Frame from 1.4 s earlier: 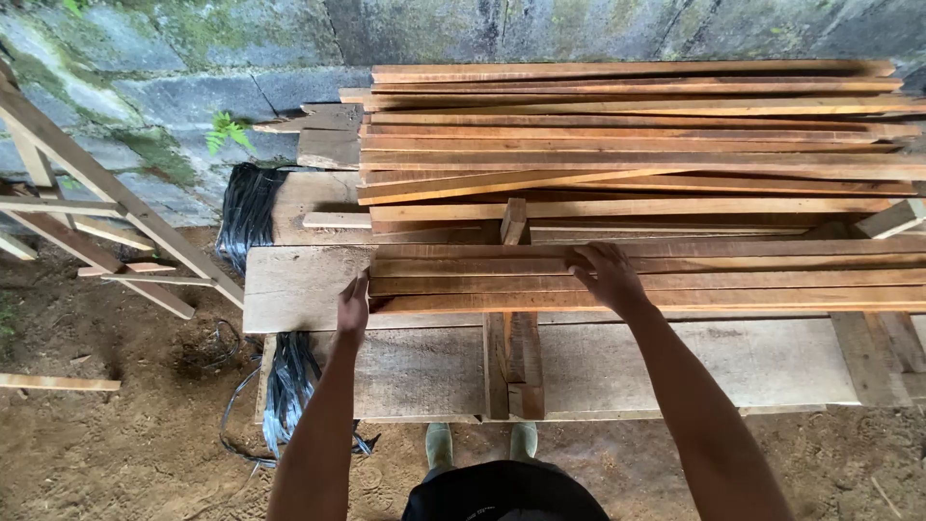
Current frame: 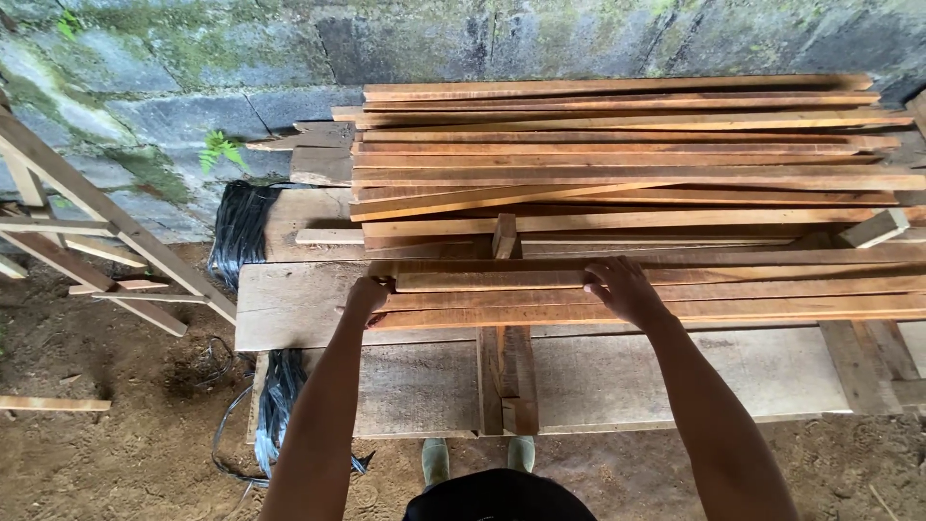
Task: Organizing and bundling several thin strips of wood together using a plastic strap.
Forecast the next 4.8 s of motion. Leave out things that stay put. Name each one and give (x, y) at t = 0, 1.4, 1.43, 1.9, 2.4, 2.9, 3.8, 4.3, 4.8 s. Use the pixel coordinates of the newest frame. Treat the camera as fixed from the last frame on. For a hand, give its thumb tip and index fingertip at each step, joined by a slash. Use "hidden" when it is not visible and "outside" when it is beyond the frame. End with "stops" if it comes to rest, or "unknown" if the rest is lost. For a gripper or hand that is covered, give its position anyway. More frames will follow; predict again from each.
thin yellowish-brown wooden strip: (686, 275) (668, 273) stops
left hand: (394, 284)/(384, 286) (347, 292)/(359, 282) (350, 292)/(362, 282) (371, 283)/(379, 289) (356, 290)/(369, 289) (358, 289)/(365, 279) (369, 282)/(366, 266) (371, 278)/(370, 266) (360, 313)/(370, 301)
right hand: (588, 288)/(588, 269) (561, 286)/(560, 268) (560, 286)/(560, 268) (556, 286)/(558, 268) (557, 286)/(558, 267) (551, 285)/(550, 266) (549, 268)/(556, 265) (526, 278)/(530, 249) (521, 327)/(517, 298)

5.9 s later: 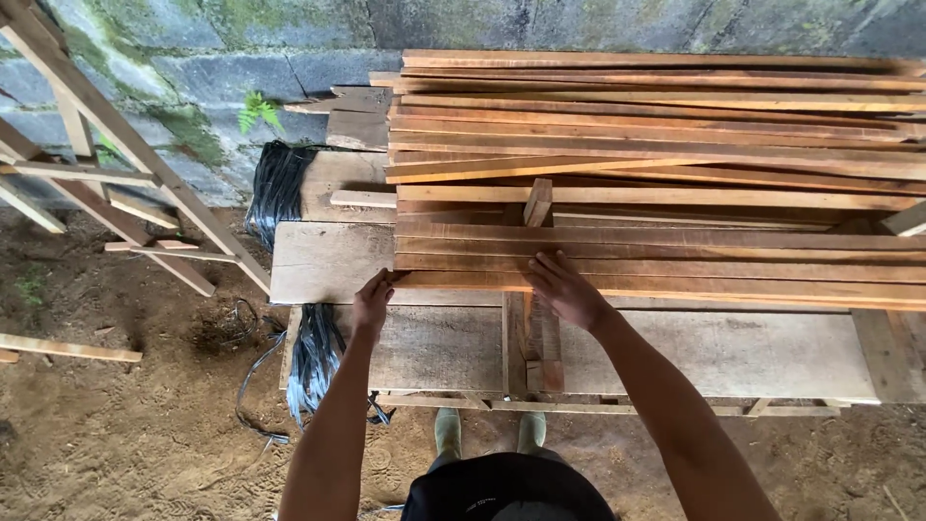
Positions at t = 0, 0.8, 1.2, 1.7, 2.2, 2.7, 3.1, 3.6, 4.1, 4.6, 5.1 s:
left hand: (385, 281)/(386, 269) (460, 283)/(455, 240) (477, 297)/(460, 233) (478, 296)/(460, 232) (483, 297)/(469, 229) (482, 296)/(466, 230) (485, 296)/(467, 230) (403, 234)/(384, 227) (405, 236)/(389, 229) (453, 248)/(428, 220) (534, 308)/(521, 241)
right hand: (537, 296)/(525, 271) (536, 298)/(550, 242) (534, 299)/(548, 237) (535, 300)/(549, 238) (547, 236)/(556, 232) (547, 234)/(556, 232) (548, 234)/(556, 235) (550, 235)/(559, 233) (551, 234)/(557, 233) (541, 258)/(561, 221) (538, 303)/(558, 242)

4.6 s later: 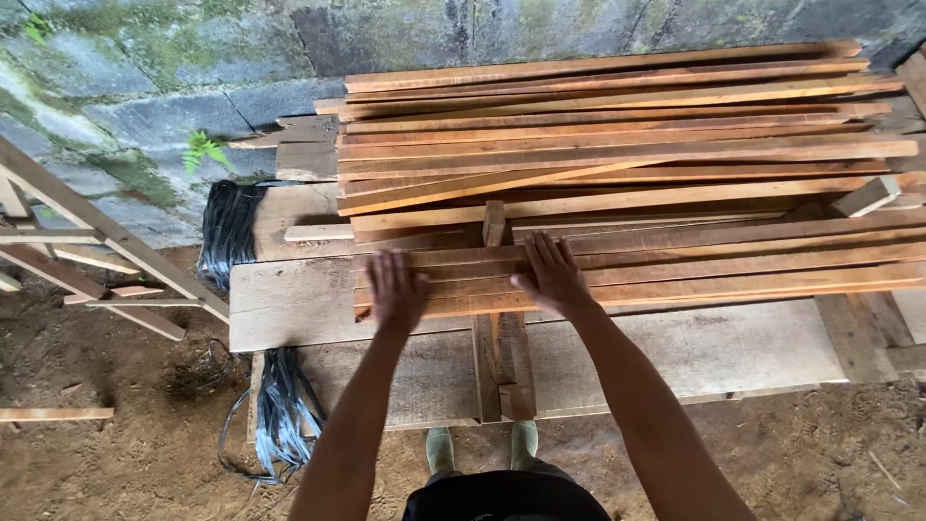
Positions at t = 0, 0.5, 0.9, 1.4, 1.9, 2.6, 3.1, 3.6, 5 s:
left hand: (423, 274)/(394, 249) (510, 330)/(489, 263) (518, 320)/(503, 262) (520, 326)/(506, 267) (544, 325)/(537, 270) (565, 318)/(570, 260) (588, 305)/(605, 256) (586, 304)/(603, 256) (586, 310)/(597, 250)
right hand: (512, 277)/(529, 236) (514, 324)/(527, 259) (526, 325)/(528, 257) (571, 325)/(584, 255) (571, 321)/(586, 249) (669, 311)/(675, 253) (776, 288)/(780, 250) (768, 284)/(779, 250) (757, 302)/(764, 239)

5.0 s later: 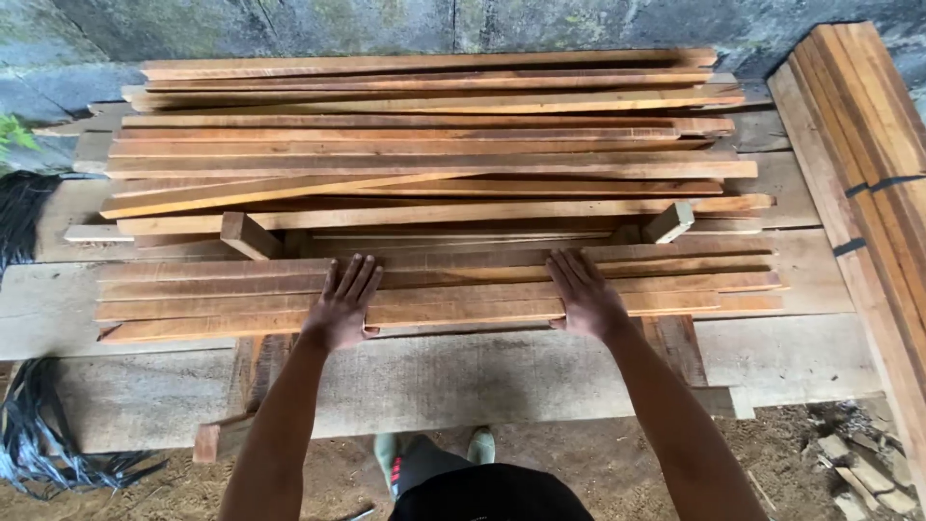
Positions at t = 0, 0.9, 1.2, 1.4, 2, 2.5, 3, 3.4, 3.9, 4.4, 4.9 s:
thin wooden strip with dark pointed tip: (449, 313) (454, 314) (453, 326) (455, 336) (458, 364) (461, 380) (460, 380) (460, 381) (455, 386) (460, 380) (458, 380)
left hand: (372, 331)/(377, 267) (357, 312)/(383, 266) (355, 323)/(381, 277) (352, 332)/(382, 287) (355, 364)/(383, 316) (366, 375)/(382, 346) (421, 387)/(418, 377) (427, 389)/(421, 367) (380, 409)/(336, 406) (355, 352)/(339, 368) (365, 284)/(369, 304)
right hand: (551, 325)/(552, 260) (563, 315)/(547, 265) (569, 319)/(550, 274) (569, 331)/(551, 283) (573, 358)/(558, 306) (577, 372)/(571, 340) (530, 381)/(537, 372) (513, 390)/(518, 373) (548, 396)/(577, 365) (544, 344)/(583, 368) (577, 273)/(576, 287)

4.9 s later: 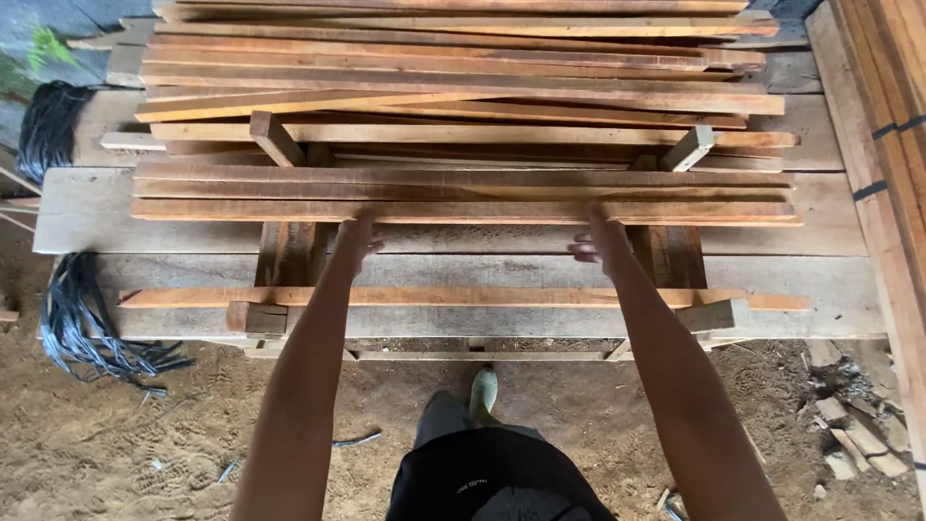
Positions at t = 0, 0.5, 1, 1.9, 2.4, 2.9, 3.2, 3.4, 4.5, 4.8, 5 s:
thin reddish wooden strip: (466, 213) (472, 214) (466, 211) (447, 214) (452, 213) (460, 223) (459, 239) (456, 248) (460, 284) stops
left hand: (375, 205)/(379, 226) (374, 212)/(376, 214) (376, 214)/(379, 219) (363, 215)/(368, 216) (352, 205)/(336, 193) (381, 216)/(377, 212) (380, 230)/(372, 234) (378, 244)/(371, 249) (421, 303)/(384, 298) (451, 313)/(449, 282) (367, 313)/(371, 278)
right hand: (587, 205)/(585, 223) (601, 206)/(586, 220) (602, 202)/(586, 214) (589, 211)/(576, 212) (600, 204)/(625, 201) (550, 221)/(555, 221) (552, 240)/(560, 239) (553, 245)/(558, 244) (526, 312)/(548, 275) (509, 323)/(506, 289) (570, 316)/(568, 290)

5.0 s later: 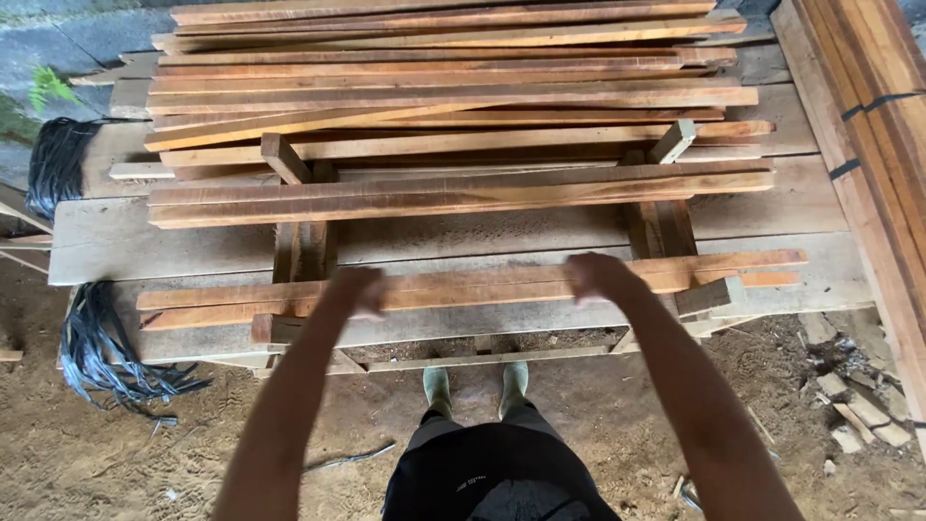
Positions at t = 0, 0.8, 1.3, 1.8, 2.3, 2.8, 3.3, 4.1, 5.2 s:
thin reddish wooden strip: (469, 281) (471, 289) (487, 269) stops
thin yellowish-brown wooden strip: (463, 200) (463, 200) (471, 217) (477, 223) (470, 226) (473, 227) (475, 213) (480, 235) (485, 261)
left hand: (382, 322)/(383, 288) (398, 277)/(354, 305) (393, 216)/(389, 218) (383, 226)/(387, 225) (384, 227)/(386, 233) (383, 228)/(386, 232) (398, 203)/(396, 210) (404, 238)/(387, 238) (489, 279)/(455, 273)
right hand: (578, 309)/(574, 285) (557, 260)/(583, 287) (585, 201)/(580, 224) (594, 207)/(583, 217) (590, 210)/(578, 216) (590, 212)/(576, 219) (560, 205)/(573, 205) (562, 226)/(566, 229) (496, 279)/(516, 270)

